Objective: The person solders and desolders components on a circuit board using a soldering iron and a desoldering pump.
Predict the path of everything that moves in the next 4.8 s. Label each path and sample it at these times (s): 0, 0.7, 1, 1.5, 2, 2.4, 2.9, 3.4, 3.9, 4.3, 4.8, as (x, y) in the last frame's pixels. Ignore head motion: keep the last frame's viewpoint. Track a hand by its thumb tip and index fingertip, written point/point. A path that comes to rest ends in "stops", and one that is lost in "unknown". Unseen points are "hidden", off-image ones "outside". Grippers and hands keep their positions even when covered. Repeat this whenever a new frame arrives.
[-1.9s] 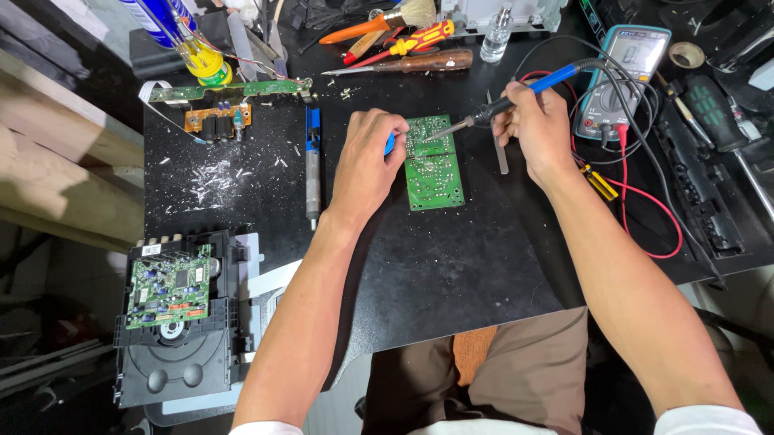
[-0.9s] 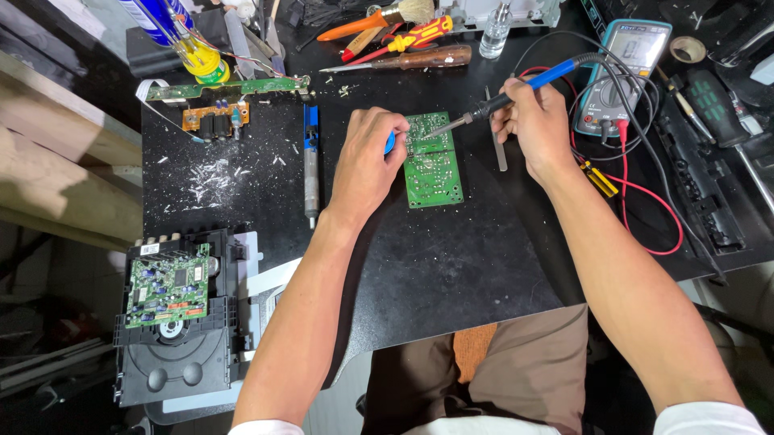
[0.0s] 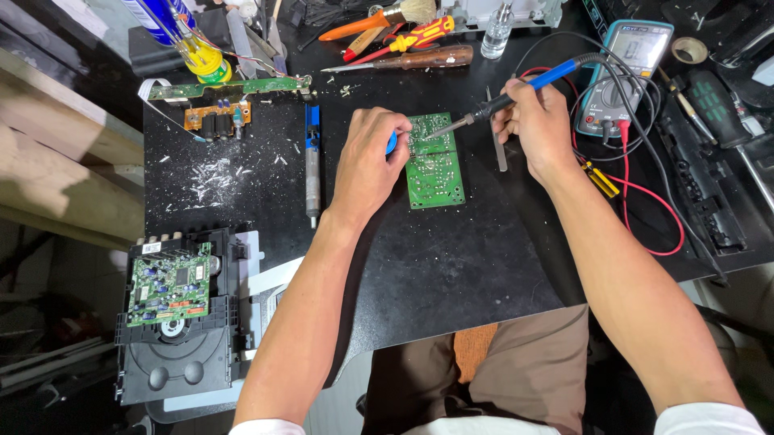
left hand: (407, 139)/(404, 128) (412, 141)/(410, 130) (411, 142)/(410, 129) (413, 141)/(412, 130) (412, 141)/(411, 128) (414, 141)/(413, 128) (413, 142)/(412, 129) (415, 143)/(417, 129) stops

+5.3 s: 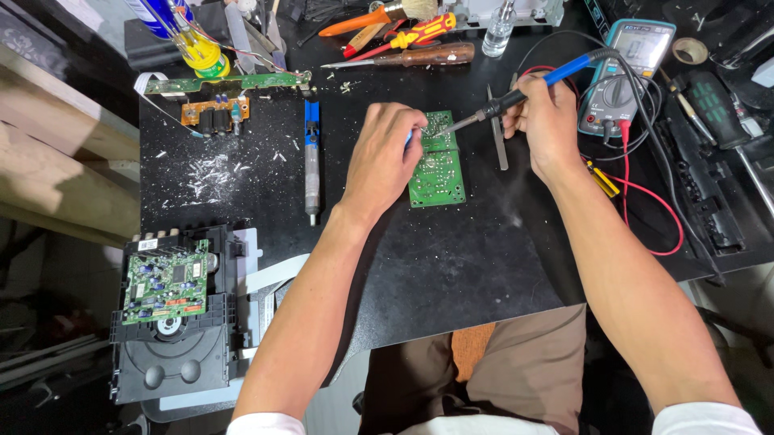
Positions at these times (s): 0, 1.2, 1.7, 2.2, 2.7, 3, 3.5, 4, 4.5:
blue and silver desoldering pump: (312, 161) (314, 125) (339, 78) (365, 84) (354, 101) (353, 111) (361, 110) (364, 113) (367, 114)
blue solder wire spool: (409, 138) (354, 134) stops
left hand: (419, 136)/(421, 120) (326, 148)/(302, 133) (345, 79)/(339, 56) (349, 69)/(359, 54) (339, 94)/(337, 80) (341, 101)/(338, 88) (356, 104)/(348, 89) (361, 106)/(353, 91) (364, 108)/(356, 93)

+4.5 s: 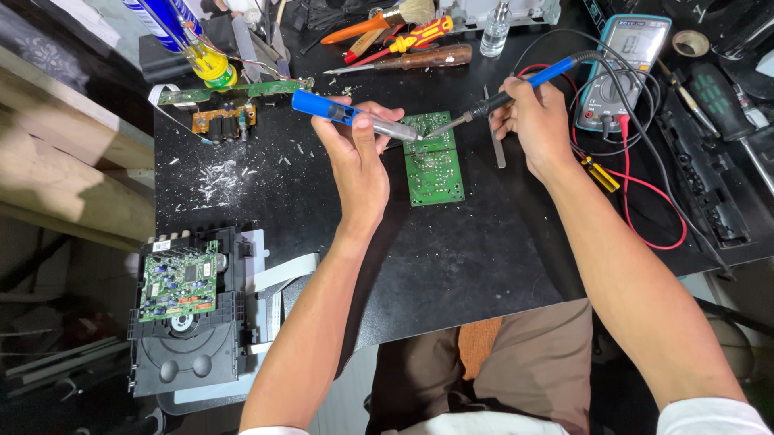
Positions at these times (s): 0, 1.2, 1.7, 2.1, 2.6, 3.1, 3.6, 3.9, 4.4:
blue and silver desoldering pump: (358, 118) (278, 107) (244, 120) (238, 113) (325, 111) (355, 117) (364, 119) (365, 120) (397, 121)
left hand: (358, 113)/(351, 99) (220, 101)/(273, 86) (199, 101)/(244, 110) (211, 104)/(243, 106) (320, 106)/(330, 94) (357, 113)/(365, 106) (366, 114)/(371, 108) (367, 114)/(373, 109) (413, 120)/(409, 114)

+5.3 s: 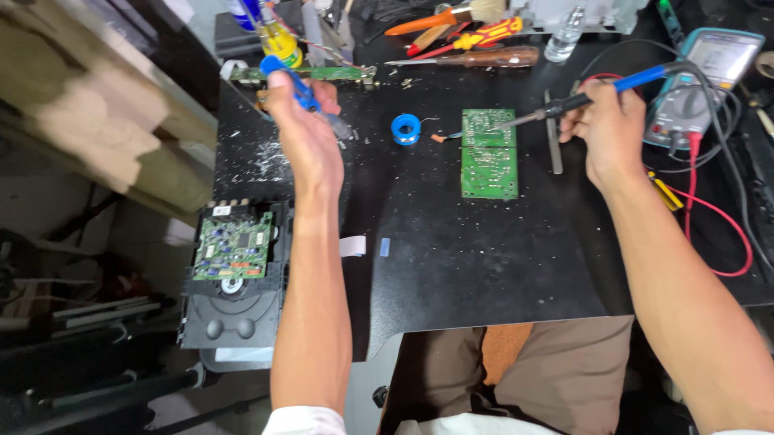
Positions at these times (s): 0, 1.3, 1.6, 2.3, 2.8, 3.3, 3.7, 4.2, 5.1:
blue and silver desoldering pump: (310, 101) (433, 102) (439, 106) (445, 108) (455, 112) (398, 93) (333, 105) (358, 96) (433, 105)
left hand: (272, 78)/(302, 84) (436, 97)/(436, 86) (445, 101)/(443, 88) (451, 104)/(448, 93) (466, 109)/(461, 99) (406, 90)/(411, 73) (292, 87)/(330, 95) (353, 87)/(364, 74) (441, 102)/(430, 85)

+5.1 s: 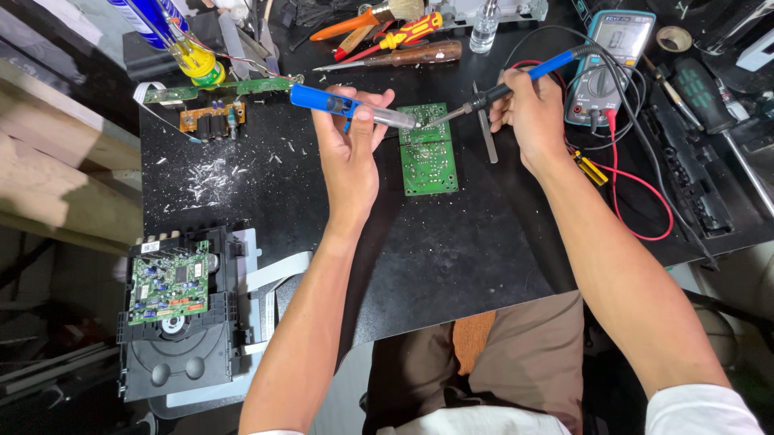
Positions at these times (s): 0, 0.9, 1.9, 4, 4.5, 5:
blue and silver desoldering pump: (357, 110) (366, 113) (373, 117) hidden (366, 47) (351, 101)
left hand: (363, 107)/(351, 90) (373, 110)/(360, 93) (383, 113)/(373, 100) unknown

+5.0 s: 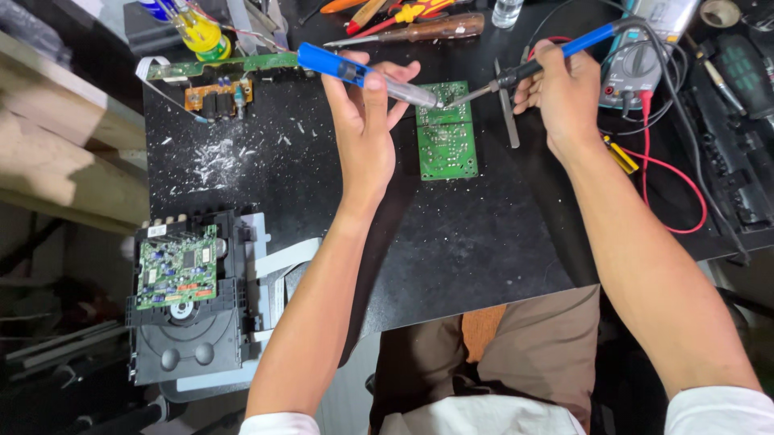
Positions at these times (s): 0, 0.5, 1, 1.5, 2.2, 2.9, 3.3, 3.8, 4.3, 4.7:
blue-handled soldering iron: (527, 70) (526, 69) (526, 68) (527, 68) (535, 62) (542, 61) (535, 66) stops
blue and silver desoldering pump: (370, 79) (383, 81) (385, 81) (391, 84) (360, 65) (241, 88) (322, 73) (362, 81) (367, 79) (377, 78)
left hand: (372, 77)/(364, 56) (389, 79)/(380, 60) (391, 79)/(382, 61) (400, 83)/(390, 63) (368, 66)/(365, 42) (221, 70)/(250, 81) (310, 70)/(323, 54) (361, 78)/(367, 61) (368, 74)/(371, 58) (380, 74)/(378, 57)
right hand: (545, 41)/(531, 61) (544, 41)/(529, 61) (545, 42)/(530, 61) (545, 42)/(530, 61) (554, 35)/(538, 55) (563, 34)/(552, 55) (554, 42)/(543, 54) (548, 43)/(535, 63) stops

